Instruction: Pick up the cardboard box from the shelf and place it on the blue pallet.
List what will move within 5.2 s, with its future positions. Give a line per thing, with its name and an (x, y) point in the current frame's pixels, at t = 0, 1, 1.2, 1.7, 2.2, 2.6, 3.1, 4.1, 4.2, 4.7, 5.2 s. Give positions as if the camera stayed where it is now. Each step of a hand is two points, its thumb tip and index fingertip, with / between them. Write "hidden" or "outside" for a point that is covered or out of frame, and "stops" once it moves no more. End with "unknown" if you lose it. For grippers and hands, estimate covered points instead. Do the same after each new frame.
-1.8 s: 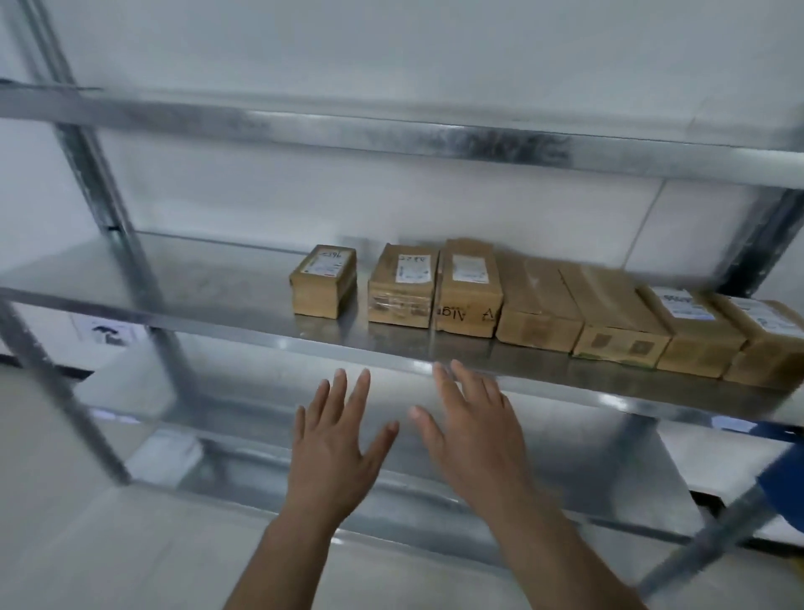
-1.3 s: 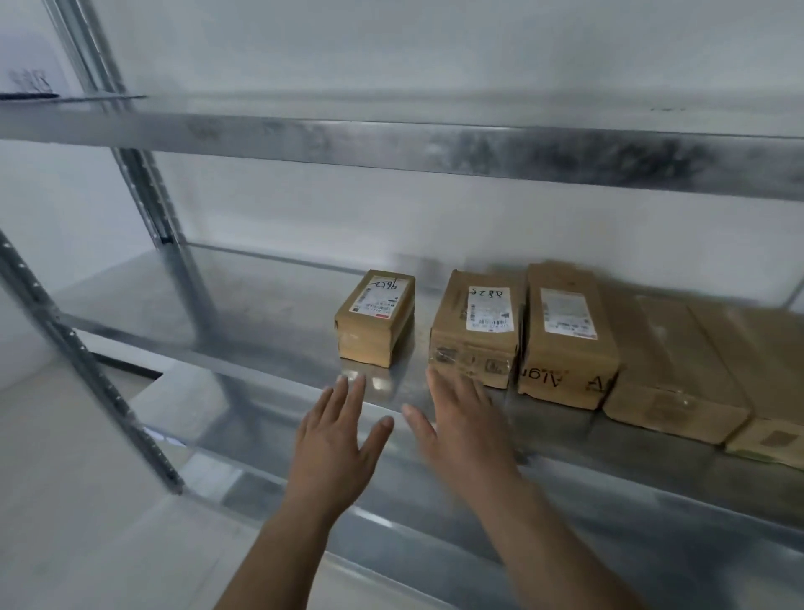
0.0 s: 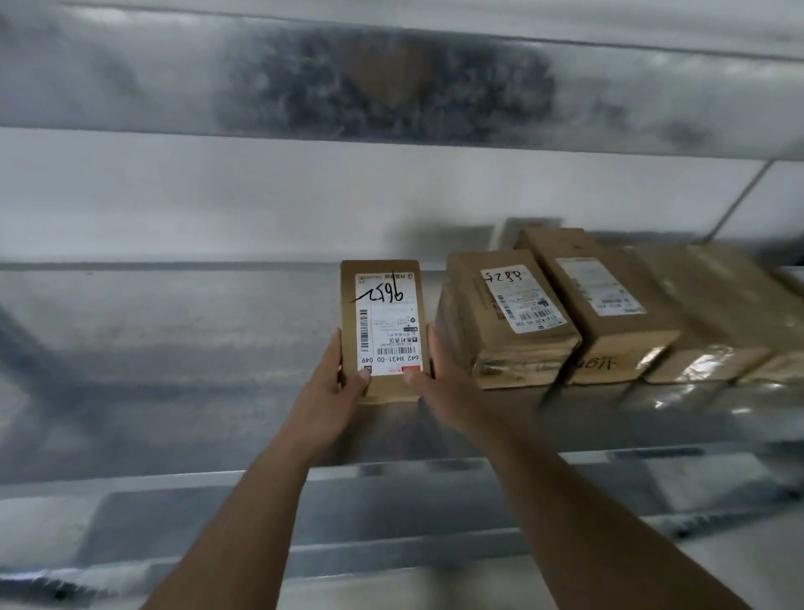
small cardboard box marked 9652: (384, 330) outside outside hidden hidden hidden hidden hidden hidden hidden hidden
left hand: (367, 367)/(355, 321) outside outside unknown
right hand: (401, 368)/(424, 320) outside outside unknown

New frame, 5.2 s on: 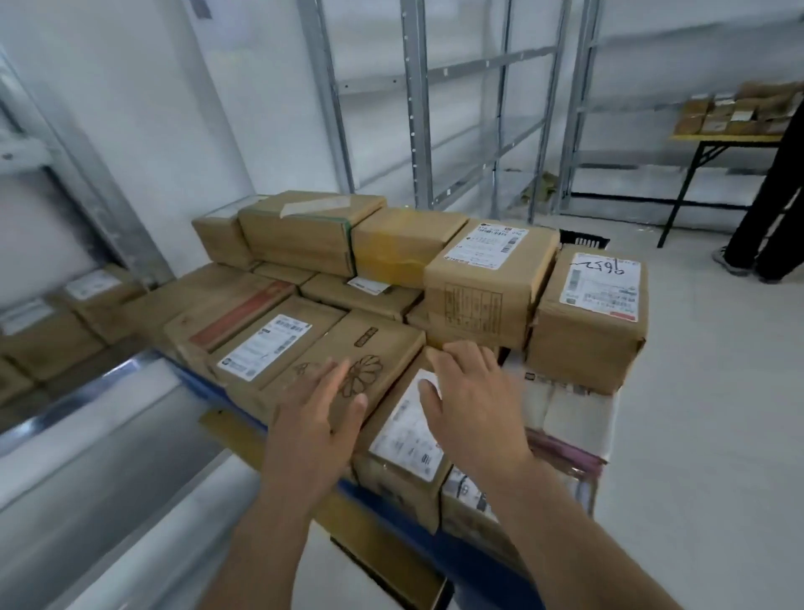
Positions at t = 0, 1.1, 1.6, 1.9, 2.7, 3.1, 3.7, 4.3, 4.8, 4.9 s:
left hand: (362, 392)/(347, 355) outside outside outside outside outside outside outside outside outside
right hand: (423, 379)/(431, 357) outside outside outside outside outside outside outside outside outside

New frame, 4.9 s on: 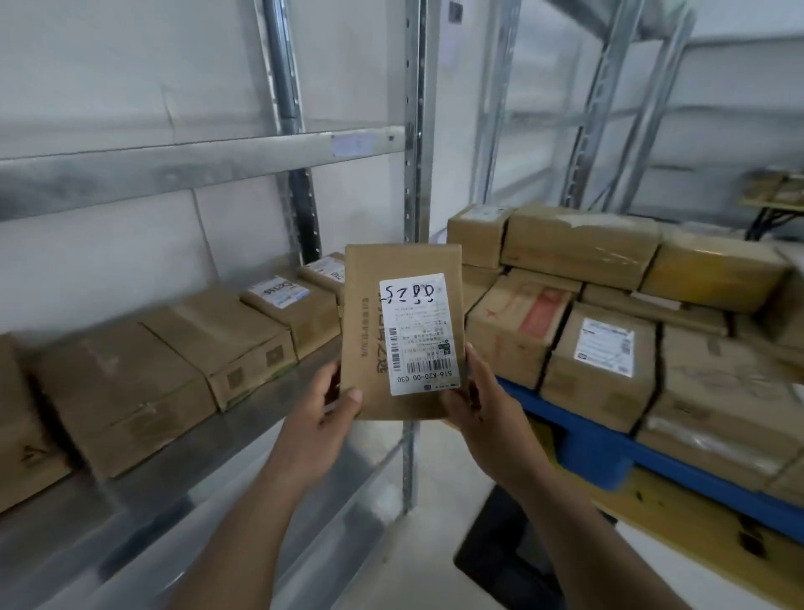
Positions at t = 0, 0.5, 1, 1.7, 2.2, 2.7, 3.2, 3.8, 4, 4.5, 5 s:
cardboard box marked 8825: (403, 331) (451, 245) (449, 250) stops
long cardboard box with white label and black lettering: (23, 428) (23, 428) (23, 428) (23, 428) (23, 428) (23, 428) (23, 428) (23, 428) (23, 428) outside outside
left hand: (356, 388)/(349, 353) (410, 258)/(412, 250) (426, 272)/(421, 244) (418, 282)/(419, 266) (402, 313)/(389, 298) (329, 395)/(301, 364) (213, 449)/(165, 426) outside outside outside outside
right hand: (445, 391)/(458, 337) (451, 299)/(486, 253) (458, 294)/(488, 257) (459, 299)/(479, 263) (454, 313)/(458, 293) (365, 382)/(364, 359) (255, 424)/(260, 381) (50, 434)/(83, 409) (3, 422)/(45, 409) outside outside

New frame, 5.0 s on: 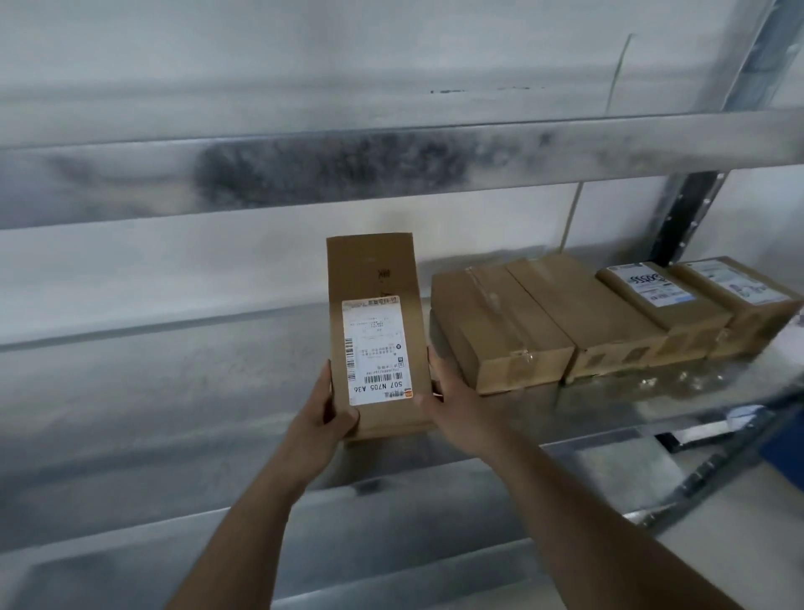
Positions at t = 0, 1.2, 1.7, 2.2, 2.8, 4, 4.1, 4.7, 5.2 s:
long cardboard box with white label and black lettering: (378, 335) outside outside outside outside outside stops
left hand: (352, 413)/(343, 351) outside outside outside outside outside outside outside (681, 469)/(634, 400)
right hand: (411, 393)/(422, 341) outside outside outside outside outside outside outside (747, 474)/(762, 413)

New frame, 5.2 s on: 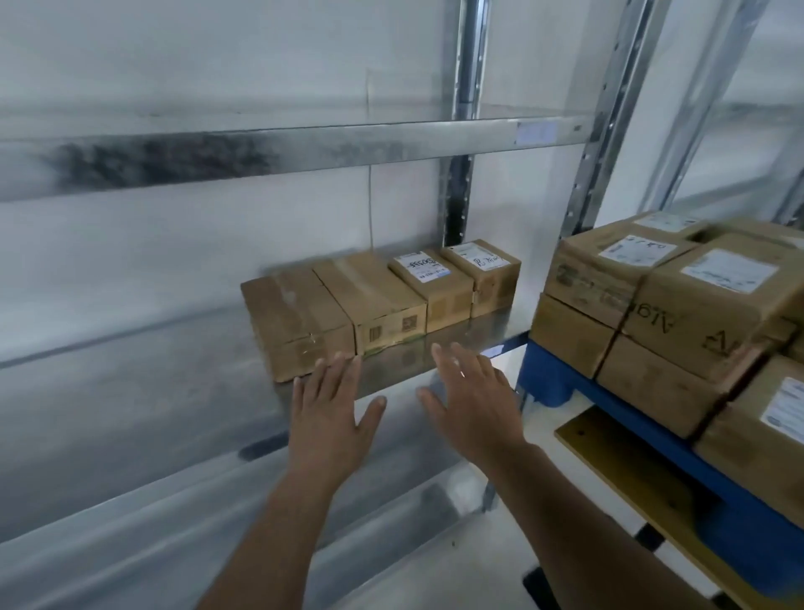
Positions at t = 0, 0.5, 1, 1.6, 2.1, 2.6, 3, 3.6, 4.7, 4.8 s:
plain taped cardboard box: (299, 322) (299, 322) (293, 319) (274, 332) (269, 324) (333, 337) (447, 366) outside outside outside
left hand: (379, 393)/(354, 351) (285, 347)/(264, 324) (266, 331)/(253, 330) (243, 349)/(225, 346) (245, 386)/(221, 344) (299, 416)/(273, 361) (402, 449)/(380, 379) (694, 480)/(668, 377) outside outside
right hand: (415, 384)/(432, 340) (341, 336)/(351, 312) (329, 317)/(332, 318) (308, 333)/(321, 313) (320, 364)/(325, 320) (383, 395)/(396, 343) (500, 441)/(506, 391) outside outside outside

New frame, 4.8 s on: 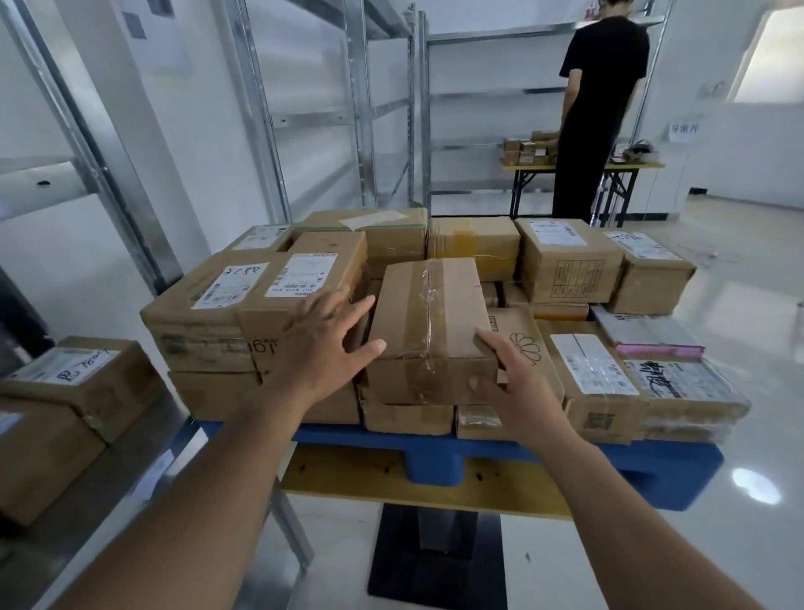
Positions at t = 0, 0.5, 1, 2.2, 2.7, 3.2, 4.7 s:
plain taped cardboard box: (431, 327) (399, 311) (400, 310) (388, 357) stops
taped cardboard box with QR code: outside outside outside outside outside outside (93, 483)
left hand: (381, 336)/(368, 287) (359, 340)/(368, 308) (360, 343)/(365, 308) outside outside outside outside
right hand: (470, 379)/(479, 325) (438, 357)/(446, 316) (436, 366)/(450, 310) outside/(182, 577) outside outside outside/(149, 526)

